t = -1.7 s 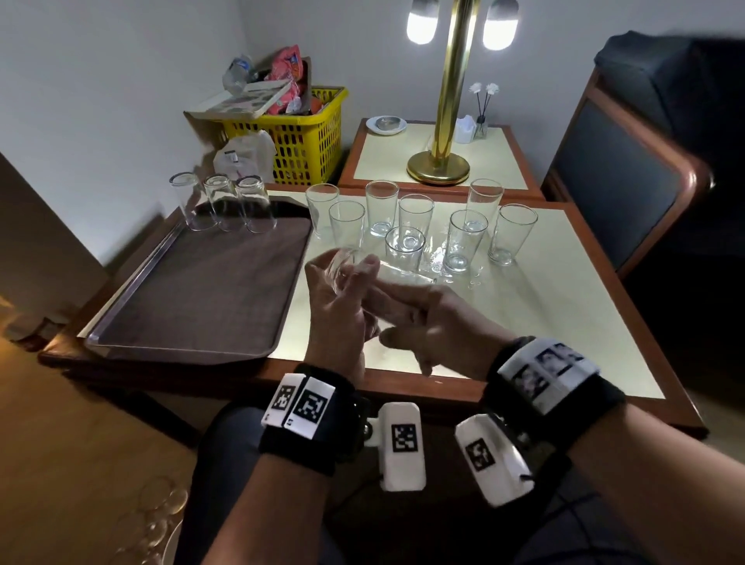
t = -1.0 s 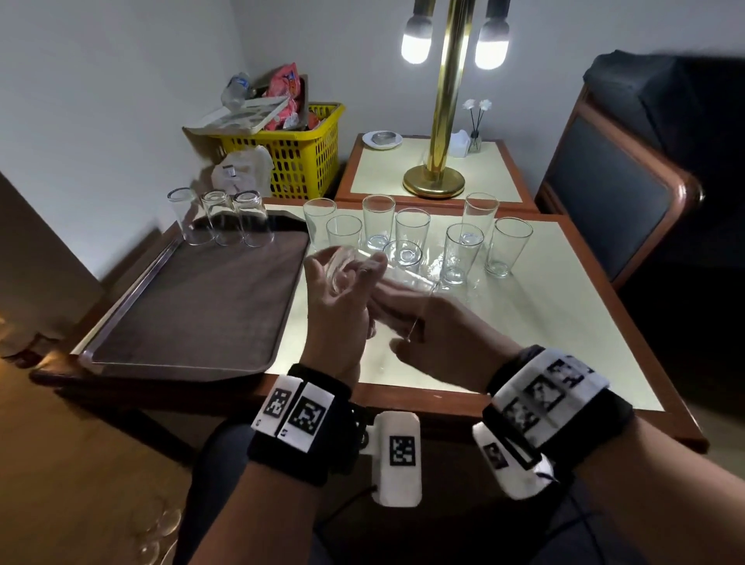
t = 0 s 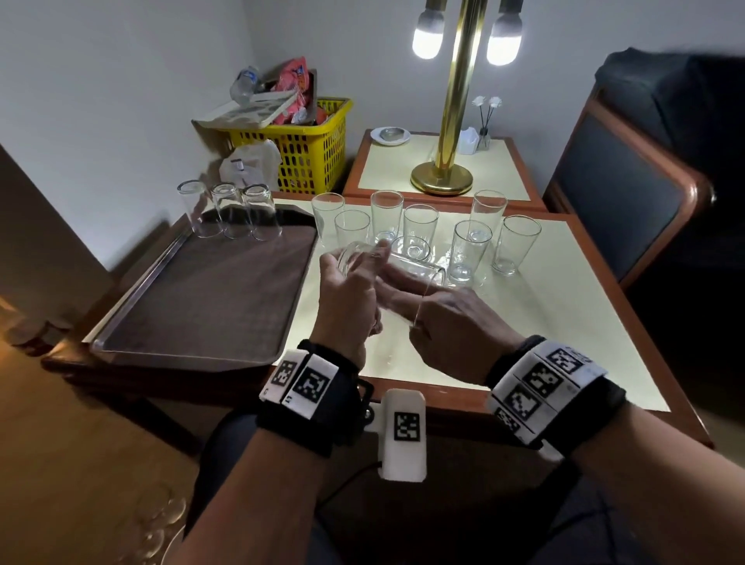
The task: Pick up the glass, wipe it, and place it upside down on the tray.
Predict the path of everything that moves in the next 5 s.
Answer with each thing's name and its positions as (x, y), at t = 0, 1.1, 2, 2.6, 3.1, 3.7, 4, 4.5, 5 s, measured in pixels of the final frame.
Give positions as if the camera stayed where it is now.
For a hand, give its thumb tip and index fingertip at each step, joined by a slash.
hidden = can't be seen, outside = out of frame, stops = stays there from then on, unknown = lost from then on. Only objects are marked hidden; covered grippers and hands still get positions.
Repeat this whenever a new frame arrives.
clear drinking glass: (390, 277) (390, 267) (378, 274) (378, 274) (379, 262) (381, 267) (372, 261) (369, 284) (380, 275)
small brownish cloth: (390, 288) (392, 277) (382, 292) (379, 282) (382, 277) (379, 276) (375, 274) (365, 288) (383, 289)
left hand: (383, 238)/(362, 251) (385, 225)/(363, 240) (376, 255)/(363, 248) (366, 232)/(352, 247) (381, 238)/(356, 237) (364, 232)/(354, 250) (367, 234)/(351, 249) (347, 231)/(346, 255) (374, 246)/(359, 255)
right hand: (417, 316)/(349, 269) (414, 300)/(350, 262) (371, 344)/(353, 264) (394, 313)/(337, 263) (380, 318)/(345, 247) (393, 306)/(345, 251) (371, 320)/(353, 252) (391, 310)/(324, 272) (388, 326)/(351, 260)

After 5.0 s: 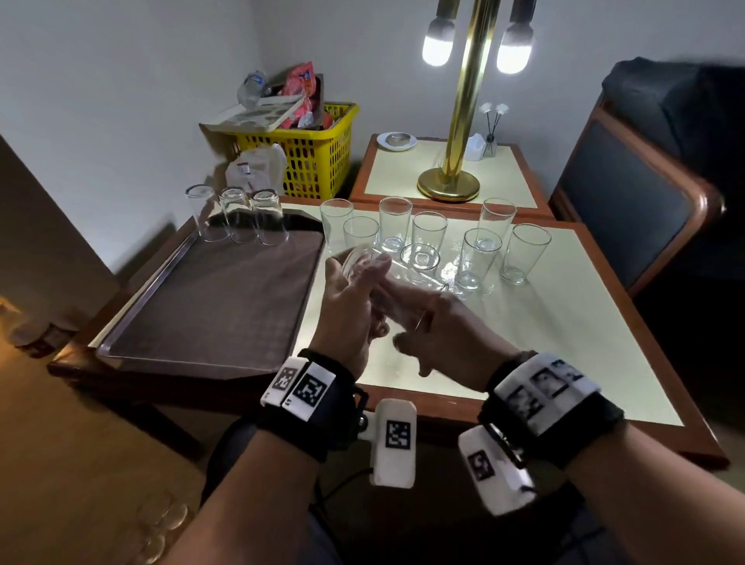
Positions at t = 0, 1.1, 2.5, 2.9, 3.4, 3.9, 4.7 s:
clear drinking glass: (393, 285) (384, 290) (279, 265) (298, 235) (303, 215) (301, 221) (301, 221)
clear drinking glass: (420, 273) (420, 273) (420, 273) (420, 273) (420, 273) (420, 273) (420, 354)
small brownish cloth: (396, 299) (386, 303) (428, 329) (427, 330) (428, 329) (430, 329) (445, 300)
left hand: (387, 256)/(370, 263) (375, 255)/(355, 268) (290, 254)/(274, 236) (305, 253)/(300, 216) (315, 243)/(301, 196) (422, 265)/(400, 258) (436, 352)/(421, 325)
right hand: (401, 336)/(364, 270) (386, 343)/(352, 280) (456, 354)/(420, 321) (457, 356)/(418, 322) (462, 350)/(418, 320) (442, 348)/(424, 331) (467, 299)/(447, 274)

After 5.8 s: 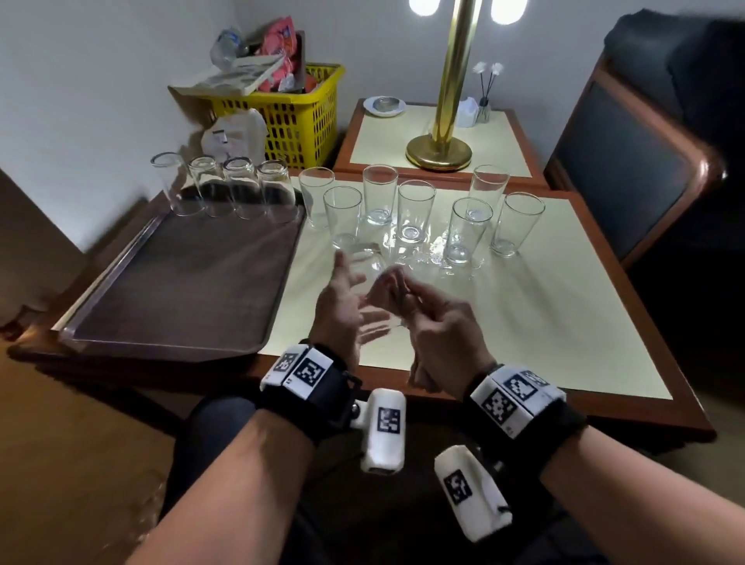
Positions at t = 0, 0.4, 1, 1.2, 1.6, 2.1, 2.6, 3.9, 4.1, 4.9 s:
clear drinking glass: (372, 289) (407, 306) (404, 306) (382, 306) (395, 311) (375, 311) (369, 308) (374, 313) (380, 308) (395, 340)
small brownish cloth: (390, 292) (428, 271) (423, 262) (388, 286) (412, 264) (379, 288) (380, 283) (384, 299) (394, 284) (406, 287)
left hand: (350, 249)/(378, 279) (409, 275)/(409, 295) (404, 271)/(403, 289) (358, 259)/(394, 285) (394, 277)/(397, 292) (348, 268)/(383, 280) (338, 262)/(371, 282) (350, 271)/(385, 299) (367, 266)/(379, 292) (388, 295)/(398, 317)
right hand: (402, 290)/(393, 265) (430, 274)/(427, 248) (428, 267)/(424, 241) (403, 289)/(399, 259) (416, 268)/(409, 249) (392, 289)/(388, 264) (390, 292)/(384, 260) (398, 306)/(393, 277) (402, 297)/(394, 269) (411, 291)/(404, 268)

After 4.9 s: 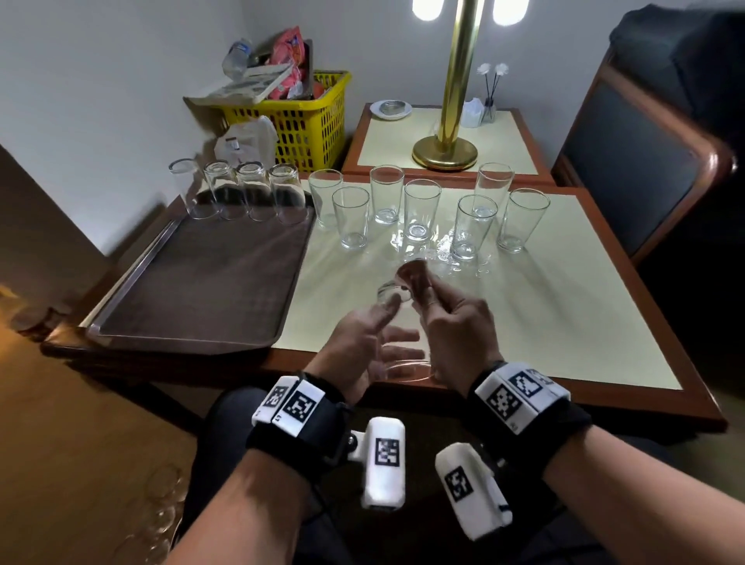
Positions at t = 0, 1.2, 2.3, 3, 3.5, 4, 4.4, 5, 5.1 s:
clear drinking glass: (403, 332) (392, 314) (377, 294) (393, 316) (374, 293) (398, 285) (392, 284) (396, 267) (412, 273)
small brownish cloth: (413, 280) (406, 259) (390, 282) (407, 266) (382, 274) (417, 249) (398, 265) (427, 249) (423, 240)
left hand: (396, 287)/(405, 310) (378, 269)/(395, 278) (365, 245)/(390, 272) (382, 268)/(397, 292) (353, 243)/(383, 267) (395, 241)/(398, 265) (430, 291)/(385, 256) (429, 276)/(373, 227) (441, 281)/(386, 231)
right hand: (417, 283)/(411, 262) (414, 274)/(408, 243) (400, 284)/(396, 258) (412, 271)/(406, 249) (397, 281)/(389, 256) (418, 253)/(404, 243) (413, 253)/(387, 243) (427, 240)/(402, 233) (415, 239)/(401, 234)

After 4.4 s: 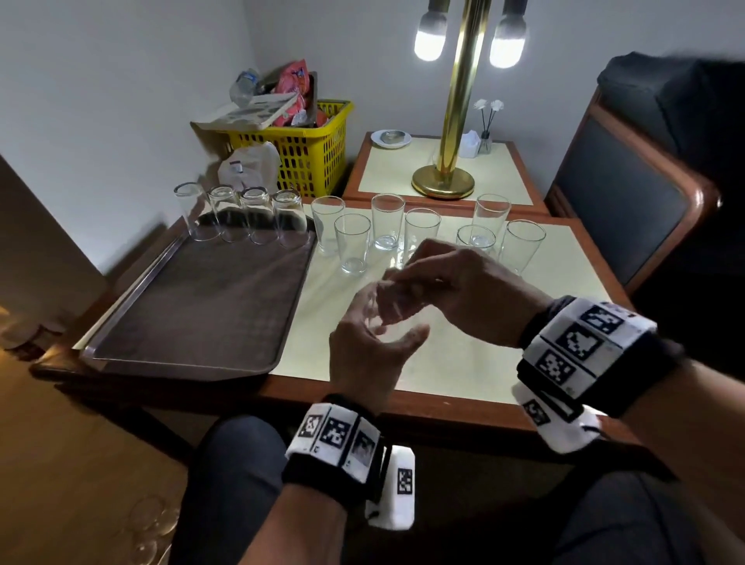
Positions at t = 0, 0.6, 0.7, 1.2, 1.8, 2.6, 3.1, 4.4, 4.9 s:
clear drinking glass: (393, 315) (398, 298) (413, 305) (403, 310) (414, 319) (421, 326) (361, 318) (379, 304) (389, 278)
small brownish cloth: (400, 297) (430, 282) (425, 274) (428, 286) (424, 290) (444, 303) (409, 322) (391, 319) (395, 300)
left hand: (432, 323)/(386, 287) (430, 309)/(376, 259) (442, 314)/(389, 263) (437, 320)/(380, 272) (445, 328)/(390, 277) (450, 336)/(395, 283) (353, 289)/(340, 307) (380, 264)/(352, 268) (390, 260)/(347, 239)
right hand: (415, 285)/(390, 275) (430, 274)/(405, 266) (418, 273)/(404, 268) (413, 275)/(403, 273) (409, 284)/(401, 284) (439, 298)/(422, 290) (415, 321)/(414, 316) (412, 350)/(359, 283) (397, 356)/(359, 286)

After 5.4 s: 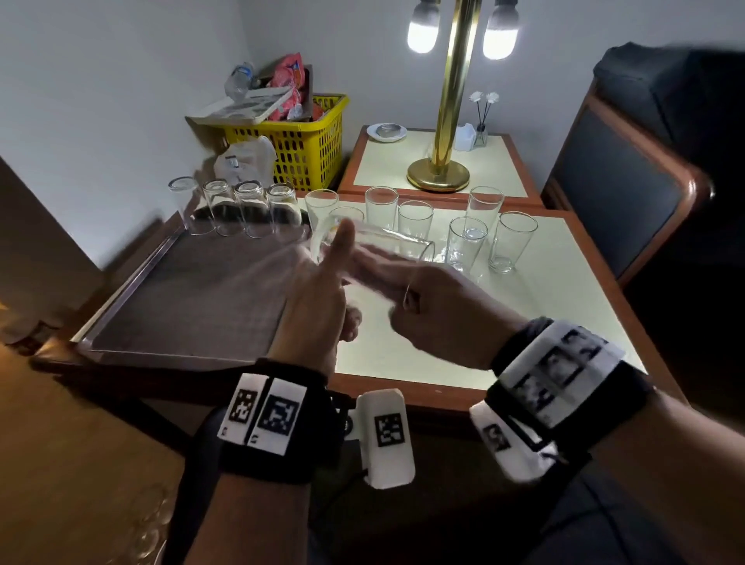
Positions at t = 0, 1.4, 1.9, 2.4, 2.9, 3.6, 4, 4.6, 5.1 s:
clear drinking glass: (375, 256) (353, 268) (359, 269) (363, 277) (369, 268) (358, 282) (368, 272) (367, 264) (362, 275)
small brownish cloth: (372, 268) (361, 291) (354, 284) (359, 288) (369, 283) (358, 290) (368, 282) (371, 281) (360, 284)
left hand: (351, 222)/(327, 228) (353, 248)/(315, 233) (340, 239)/(321, 239) (341, 233)/(327, 242) (361, 233)/(338, 234) (340, 237)/(320, 253) (351, 225)/(331, 244) (359, 227)/(332, 236) (347, 233)/(331, 250)
right hand: (401, 306)/(340, 244) (372, 341)/(328, 268) (375, 326)/(326, 258) (391, 314)/(318, 276) (388, 312)/(323, 260) (383, 322)/(310, 275) (394, 313)/(325, 267) (377, 323)/(342, 256) (383, 311)/(319, 262)

